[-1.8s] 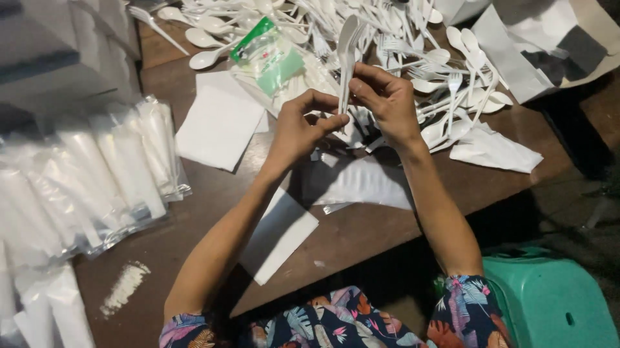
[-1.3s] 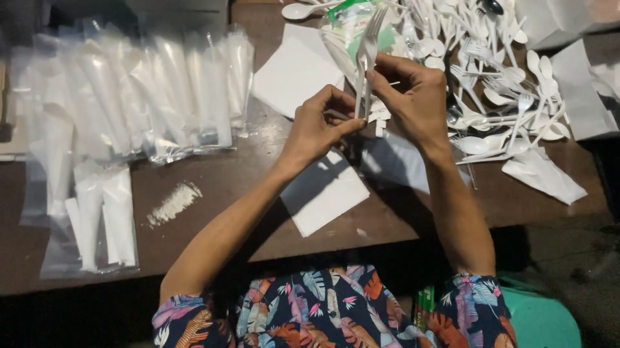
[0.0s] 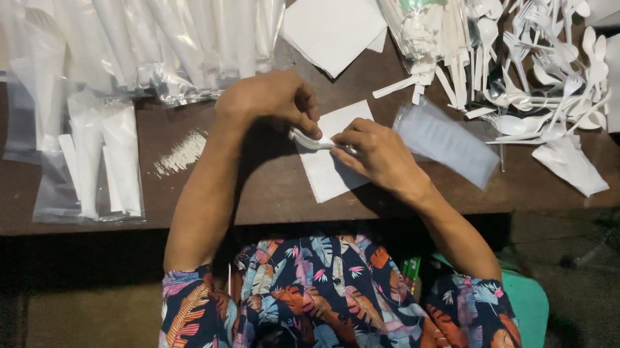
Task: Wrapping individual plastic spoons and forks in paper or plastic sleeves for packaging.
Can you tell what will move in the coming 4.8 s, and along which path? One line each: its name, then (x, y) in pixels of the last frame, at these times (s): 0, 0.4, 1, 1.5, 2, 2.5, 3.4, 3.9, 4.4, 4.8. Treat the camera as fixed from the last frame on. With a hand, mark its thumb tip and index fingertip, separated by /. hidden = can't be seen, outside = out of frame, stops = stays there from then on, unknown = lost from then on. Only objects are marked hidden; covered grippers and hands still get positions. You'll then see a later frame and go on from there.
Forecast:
white plastic spoon and fork pair: (327, 146) (335, 147) (331, 146) (313, 146) hidden hidden hidden hidden (359, 42) (350, 56)
white paper napkin: (337, 159) (341, 153) (339, 160) (334, 165) (339, 165) (339, 166) (345, 162) (351, 125) (353, 70) (356, 71)
left hand: (317, 139)/(313, 123) (313, 128)/(313, 124) (306, 137)/(305, 124) (316, 142)/(311, 115) (334, 152)/(333, 119) (337, 151)/(333, 130) (336, 149)/(332, 141) (357, 91)/(354, 64) (351, 69)/(357, 46) (359, 97)/(368, 66)
right hand: (336, 151)/(336, 143) (365, 111)/(363, 100) (361, 135)/(369, 86) (348, 176)/(343, 153) (354, 156)/(357, 141) (354, 153)/(358, 144) (354, 152)/(348, 133) (364, 127)/(362, 125) (374, 87)/(375, 79) (362, 98)/(362, 86)

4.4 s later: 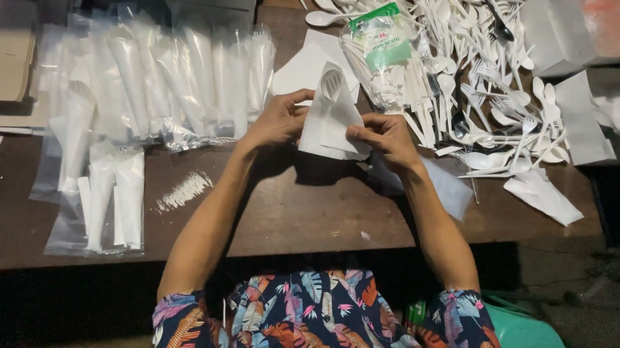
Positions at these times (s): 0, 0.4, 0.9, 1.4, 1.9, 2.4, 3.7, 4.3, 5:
white plastic spoon and fork pair: (332, 97) (325, 107) (312, 91) (276, 73) (298, 81) (317, 94) (321, 106) (312, 98) (312, 137)
white paper napkin: (331, 118) (333, 119) (337, 111) (309, 88) (322, 99) (334, 116) (329, 124) (324, 117) (317, 152)
left hand: (326, 117)/(330, 99) (332, 139)/(338, 114) (336, 103)/(329, 104) (300, 75)/(303, 79) (328, 86)/(319, 108) (340, 105)/(332, 108) (342, 116)/(324, 94) (332, 106)/(321, 89) (318, 131)/(304, 109)
right hand: (348, 131)/(349, 124) (338, 140)/(338, 130) (343, 129)/(342, 122) (344, 129)/(356, 102) (349, 115)/(344, 119) (352, 117)/(346, 128) (349, 123)/(347, 139) (344, 126)/(330, 153) (321, 157)/(332, 134)

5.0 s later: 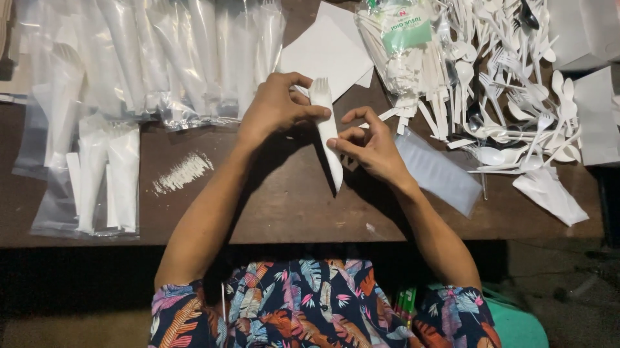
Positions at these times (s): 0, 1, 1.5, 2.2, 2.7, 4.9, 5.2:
white plastic spoon and fork pair: (326, 124) (322, 136) (322, 136) (322, 136) (322, 136) (314, 123) (433, 77)
white paper napkin: (328, 140) (322, 154) (322, 154) (322, 154) (322, 154) (320, 133) (428, 88)
clear plastic sleeve: (438, 175) (424, 162) (432, 106) (388, 117) (380, 114) hidden (324, 58)
left hand: (330, 117)/(315, 92) (337, 100)/(325, 80) (417, 150)/(415, 87) (391, 102)/(391, 93) (398, 95)/(394, 88) unknown
right hand: (331, 145)/(343, 121) (408, 153)/(411, 134) (456, 89)/(468, 88) (395, 117)/(417, 73) (407, 111)/(409, 93) (323, 131)/(330, 122) (425, 95)/(430, 79)

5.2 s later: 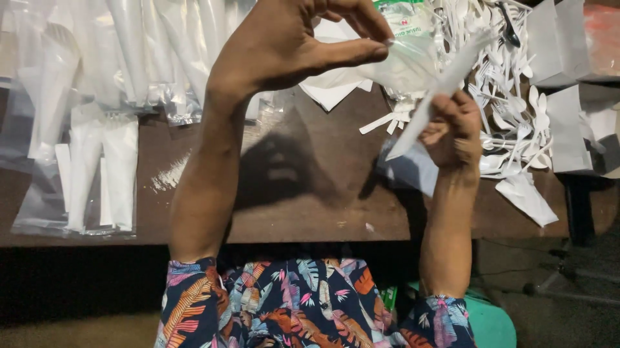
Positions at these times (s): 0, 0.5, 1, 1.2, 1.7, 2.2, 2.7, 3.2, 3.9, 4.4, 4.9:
white plastic spoon and fork pair: (446, 87) (576, 94) (562, 61) (563, 52) (540, 32) (542, 35) (515, 43) (478, 52) (418, 75) (399, 87) (384, 97)
white paper napkin: (438, 97) (556, 94) (547, 64) (549, 55) (520, 39) (522, 40) (485, 54) (453, 60) (401, 78) (377, 98) (361, 111)
clear plastic sleeve: (402, 66) (400, 87) (386, 91) (373, 106) (376, 109) (404, 105) (386, 104) (377, 86) (389, 80) (370, 99) (359, 108)
left hand: (387, 53)/(385, 42) (402, 79)/(396, 67) (403, 84)/(396, 74) (406, 88)/(401, 70) (420, 114)/(435, 60) (420, 84)/(421, 76) (430, 53)/(427, 42) (415, 81)/(431, 19) (415, 92)/(435, 24) (418, 97)/(437, 31) (405, 105)/(422, 42)
right hand: (432, 103)/(435, 88) (548, 100)/(583, 88) (518, 80)/(539, 63) (521, 72)/(543, 51) (501, 44)/(515, 34) (488, 48)/(506, 43) (456, 68)/(465, 65) (468, 76)/(476, 34) (448, 79)/(455, 65) (410, 109)/(423, 79) (429, 112)/(438, 79)

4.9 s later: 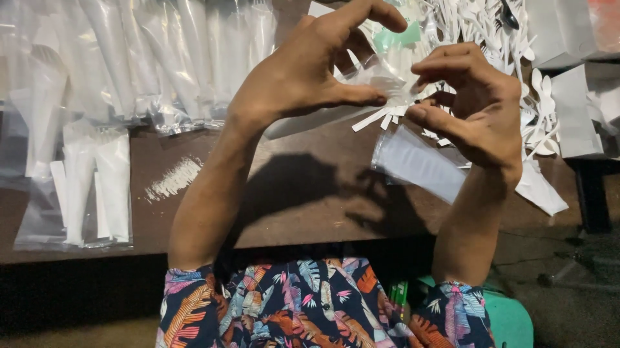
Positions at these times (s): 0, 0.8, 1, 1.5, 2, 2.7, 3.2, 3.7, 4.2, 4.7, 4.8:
white plastic spoon and fork pair: (354, 95) (346, 92) (349, 94) (349, 97) (352, 98) (327, 107) (335, 115) (339, 116) (348, 119) (355, 126) (358, 126)
white paper napkin: (331, 111) (325, 109) (327, 111) (328, 114) (332, 107) (315, 113) (325, 121) (329, 121) (338, 125) (346, 131) (348, 131)
clear plastic sleeve: (337, 106) (328, 104) (336, 106) (342, 106) (356, 98) (318, 107) (336, 110) (349, 111) (365, 114) (360, 119) (363, 119)
paper-wrapped toothpick: hidden hidden hidden hidden hidden (441, 87) (452, 61) (433, 73) (396, 83) (386, 86) (379, 89)
left hand: (384, 100)/(394, 35) (375, 102)/(389, 29) (376, 106)/(390, 34) (376, 114)/(389, 46) (361, 104)/(356, 76) (342, 107)/(336, 90) (349, 112)/(345, 100) (350, 112)/(347, 99) (359, 114)/(359, 99) (369, 118)/(366, 105) (372, 118)/(366, 107)
right hand: (411, 105)/(418, 71) (401, 106)/(412, 90) (393, 114)/(407, 78) (391, 99)/(401, 71) (425, 75)/(429, 76) (455, 70)/(452, 69) (466, 55)/(476, 49) (456, 58)/(478, 51) (430, 66)/(437, 67) (425, 63)/(430, 73) (412, 66)/(417, 74)

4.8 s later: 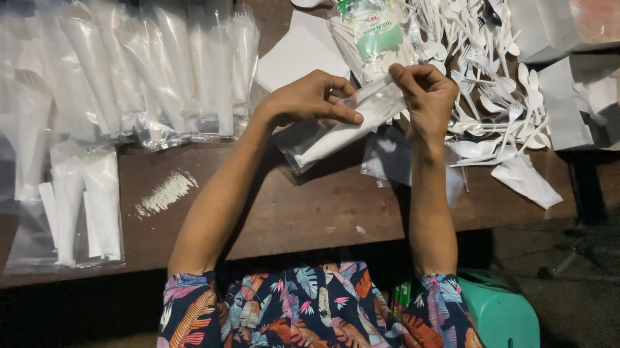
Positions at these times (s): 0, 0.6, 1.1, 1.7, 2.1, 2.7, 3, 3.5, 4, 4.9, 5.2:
white plastic spoon and fork pair: (347, 130) (347, 127) (358, 115) (326, 98) hidden hidden hidden hidden hidden hidden hidden
white paper napkin: (337, 136) (339, 135) (352, 124) (322, 106) hidden hidden hidden hidden hidden hidden hidden
clear plastic sleeve: (339, 129) (331, 127) (336, 118) (285, 102) (206, 80) (303, 39) (303, 39) (303, 39) (303, 39) hidden hidden
white paper napkin: (300, 55) (300, 55) (300, 55) (300, 55) (300, 55) (300, 55) (322, 57) (322, 69) (324, 88) (326, 180) (324, 177)
left hand: (360, 122)/(353, 111) (364, 113)/(354, 104) (377, 96)/(369, 80) (337, 79)/(328, 70) (231, 50)/(197, 0) (262, 73)/(246, 42) (310, 112)/(305, 102) (308, 110)/(303, 103) (287, 66)/(283, 68) (322, 134)/(325, 123) (317, 154)/(313, 142)
right hand: (397, 68)/(403, 76) (416, 57)/(378, 83) (393, 59)/(397, 37) (343, 40)/(349, 19) (200, 1)/outside (314, 88)/(312, 77) (319, 108)/(318, 104) (342, 106)/(332, 81) (345, 92)/(337, 76) (371, 187)/(348, 164) (355, 184)/(341, 161)

